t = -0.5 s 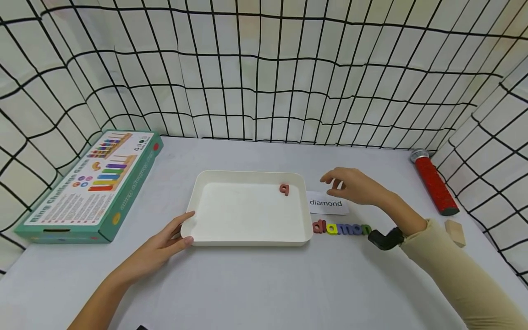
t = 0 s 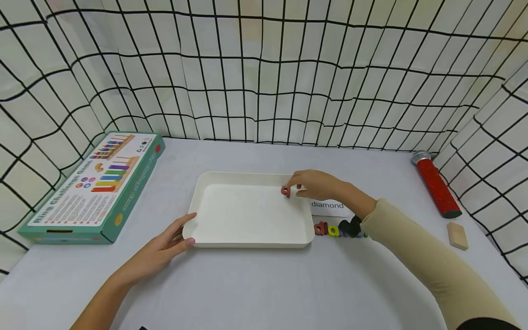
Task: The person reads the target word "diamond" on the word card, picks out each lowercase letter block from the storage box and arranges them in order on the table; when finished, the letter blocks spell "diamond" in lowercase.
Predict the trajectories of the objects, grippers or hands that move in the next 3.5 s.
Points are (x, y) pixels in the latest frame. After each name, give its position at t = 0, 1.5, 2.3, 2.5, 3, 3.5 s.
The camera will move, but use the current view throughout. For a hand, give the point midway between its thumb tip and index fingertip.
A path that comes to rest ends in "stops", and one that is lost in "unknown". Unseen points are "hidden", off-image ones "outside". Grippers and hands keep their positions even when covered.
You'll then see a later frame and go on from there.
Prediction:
red lowercase letter d block: (285, 192) (285, 191) (336, 203) (358, 212) (382, 229) (379, 230)
right hand: (282, 192) (272, 195) (324, 204) (345, 214) (369, 228) (368, 231)

